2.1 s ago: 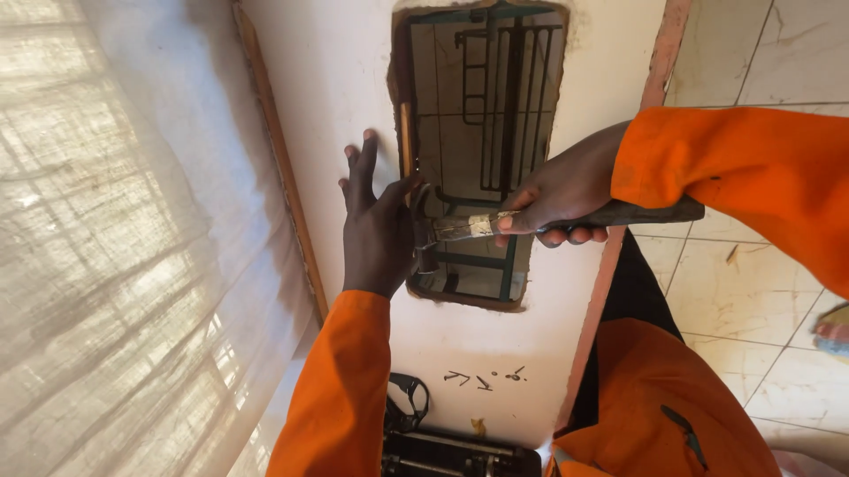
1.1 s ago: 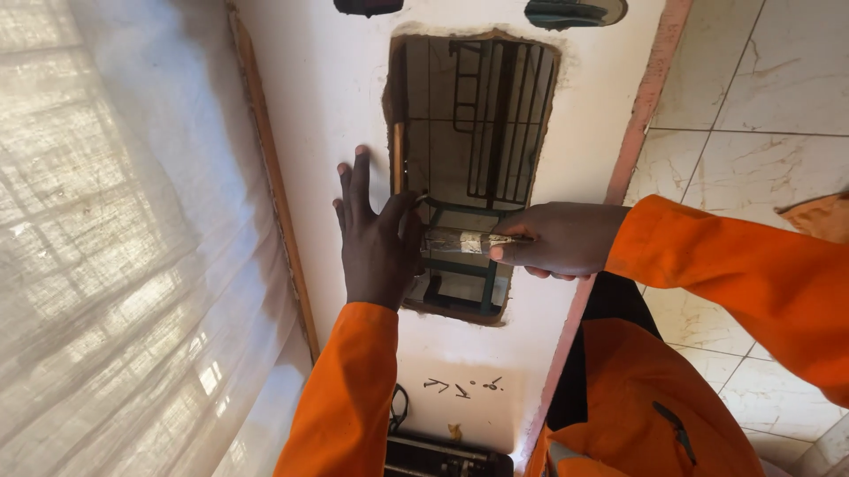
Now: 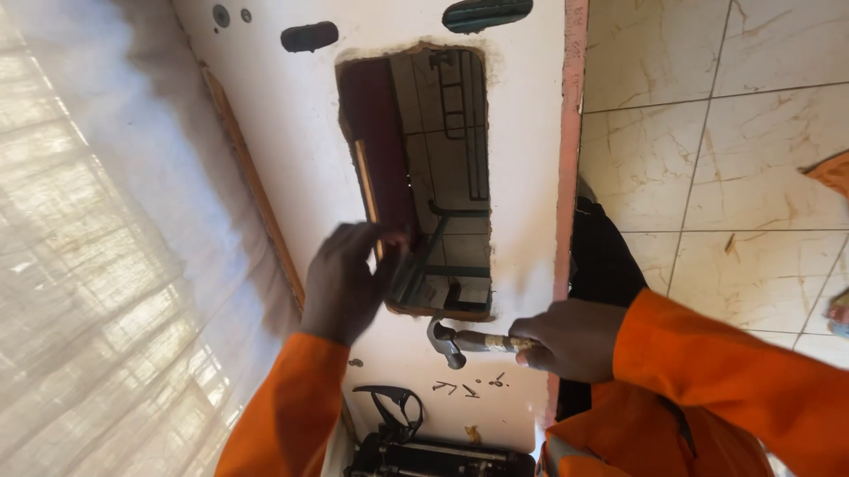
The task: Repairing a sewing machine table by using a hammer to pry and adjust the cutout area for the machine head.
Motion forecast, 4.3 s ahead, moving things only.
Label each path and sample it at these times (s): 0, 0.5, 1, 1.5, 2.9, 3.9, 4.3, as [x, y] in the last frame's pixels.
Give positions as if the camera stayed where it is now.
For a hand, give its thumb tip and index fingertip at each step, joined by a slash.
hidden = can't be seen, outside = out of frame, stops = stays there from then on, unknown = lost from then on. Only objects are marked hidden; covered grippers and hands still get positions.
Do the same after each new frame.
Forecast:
claw hammer with taped handle: [507, 343] [500, 351] [489, 323] [458, 310] [427, 308] [425, 316] [426, 322]
left hand: [401, 247]/[398, 243] [379, 217]/[378, 217] [384, 218]/[377, 214] [376, 220]/[372, 219] stops
right hand: [526, 352]/[514, 347] [505, 368]/[512, 373] [490, 344]/[490, 351] [447, 333]/[443, 338] [409, 324]/[402, 336] stops

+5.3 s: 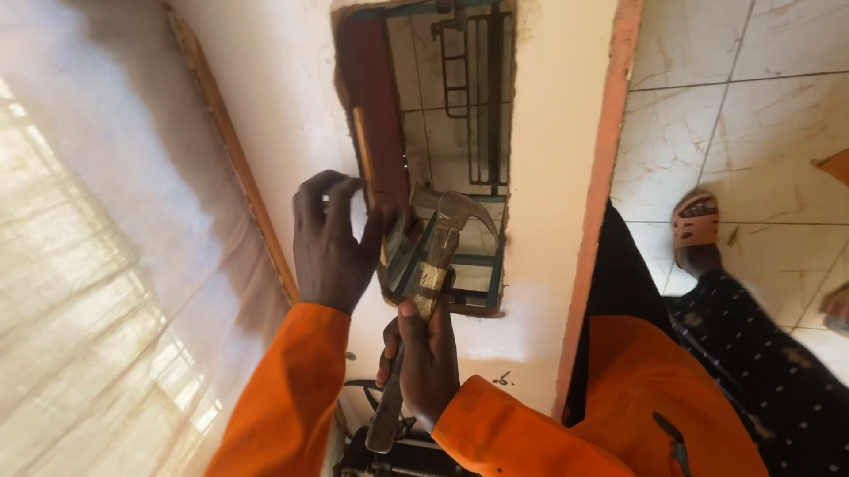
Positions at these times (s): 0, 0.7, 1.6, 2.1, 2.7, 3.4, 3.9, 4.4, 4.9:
claw hammer with taped handle: [427, 293] [419, 297] [402, 288] [416, 288] [425, 281] [415, 285] [393, 250] [413, 312] [404, 433]
left hand: [383, 201]/[360, 186] [390, 239]/[324, 209] [385, 243]/[323, 211] [384, 241]/[323, 211] [383, 242]/[321, 212] [386, 229]/[320, 208] [389, 233]/[329, 201] [398, 295]/[356, 252] [421, 308]/[394, 282]
right hand: [407, 306]/[397, 313] [399, 309]/[384, 321] [379, 304]/[378, 315] [392, 301]/[388, 309] [398, 300]/[401, 311] [393, 305]/[394, 318] [364, 263]/[371, 271] [394, 329]/[402, 334] [394, 451]/[411, 460]

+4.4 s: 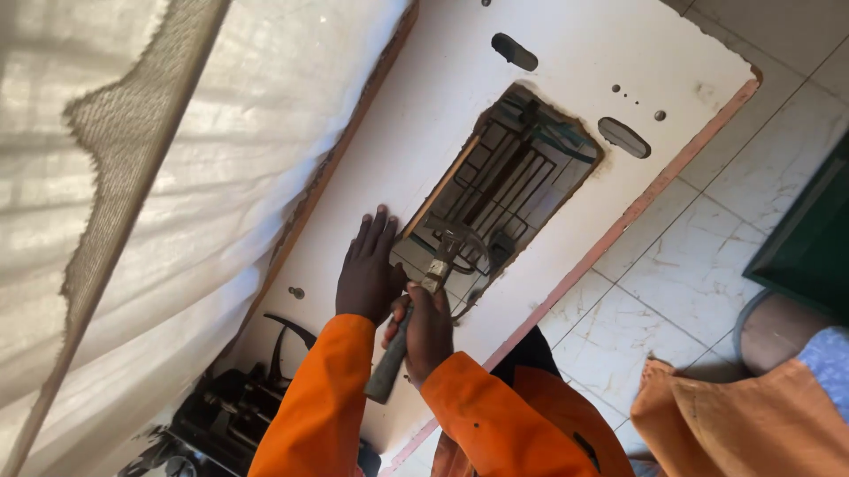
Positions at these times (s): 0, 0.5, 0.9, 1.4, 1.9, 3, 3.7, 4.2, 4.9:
claw hammer with taped handle: [431, 281] [397, 351] [640, 379] [671, 299] [714, 262] [731, 256] [694, 276] [706, 289] [660, 333]
left hand: [397, 269]/[394, 220] [402, 290]/[393, 260] [470, 322]/[472, 308] [422, 191]/[437, 191] [433, 195]/[440, 190] [430, 206]/[434, 203] [408, 233]/[415, 231] [405, 233]/[416, 228] [466, 421]/[470, 413]
right hand: [411, 284]/[410, 292] [379, 361]/[384, 375] [610, 398]/[622, 398] [645, 326]/[653, 327] [690, 288]/[696, 285] [710, 281]/[722, 285] [680, 300]/[684, 300] [687, 314]/[698, 319] [639, 350]/[642, 353]

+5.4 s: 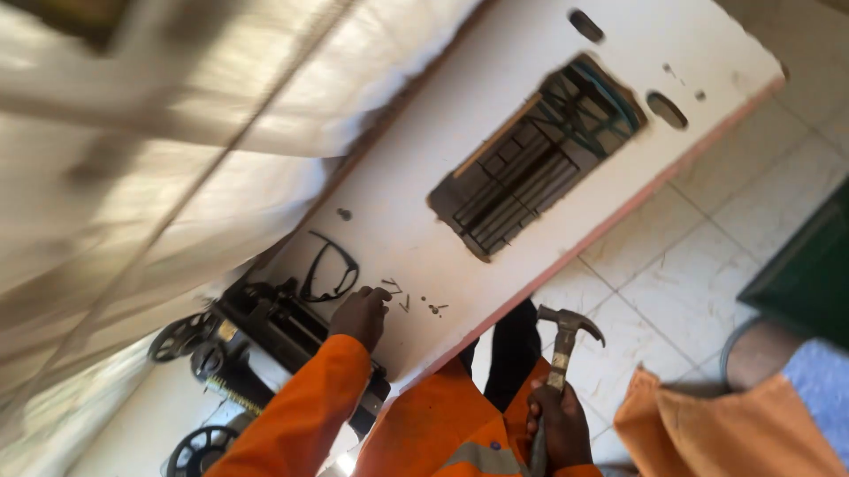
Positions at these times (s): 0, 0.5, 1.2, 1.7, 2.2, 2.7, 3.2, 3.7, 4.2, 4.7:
claw hammer with taped handle: [557, 372] [560, 419] [545, 401] [527, 372] [477, 266] [462, 240] [455, 242] [459, 249] [451, 242] [447, 231]
small metal nail: hidden [397, 303] hidden hidden hidden [472, 176] [470, 179] [470, 176] [467, 179] [458, 177]
left hand: [381, 307]/[388, 299] [404, 304]/[401, 313] [421, 207]/[415, 205] [477, 167]/[482, 171] [473, 167]/[485, 164] [466, 167]/[479, 167] [468, 170]/[480, 169] [468, 167]/[478, 168] [464, 174]/[475, 168] [452, 180]/[453, 150]
right hand: [535, 382]/[538, 387] [537, 420]/[540, 431] [527, 398]/[527, 407] [531, 376]/[511, 370] [458, 269]/[453, 275] [444, 237]/[439, 240] [433, 240]/[431, 241] [438, 245]/[434, 245] [432, 239]/[425, 241] [427, 230]/[422, 234]

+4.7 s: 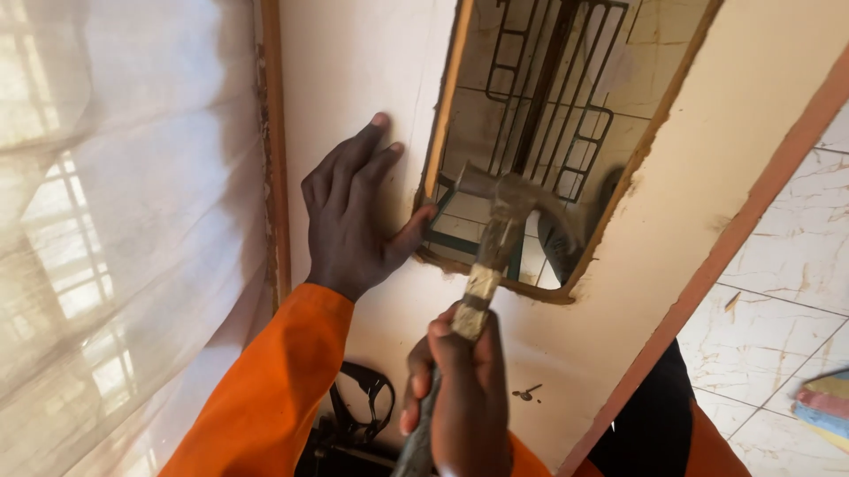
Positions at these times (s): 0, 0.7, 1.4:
claw hammer with taped handle: [474, 303] [462, 294] [457, 297]
right hand: [439, 325]/[432, 339] [425, 318]/[419, 326] [423, 315]/[413, 327]

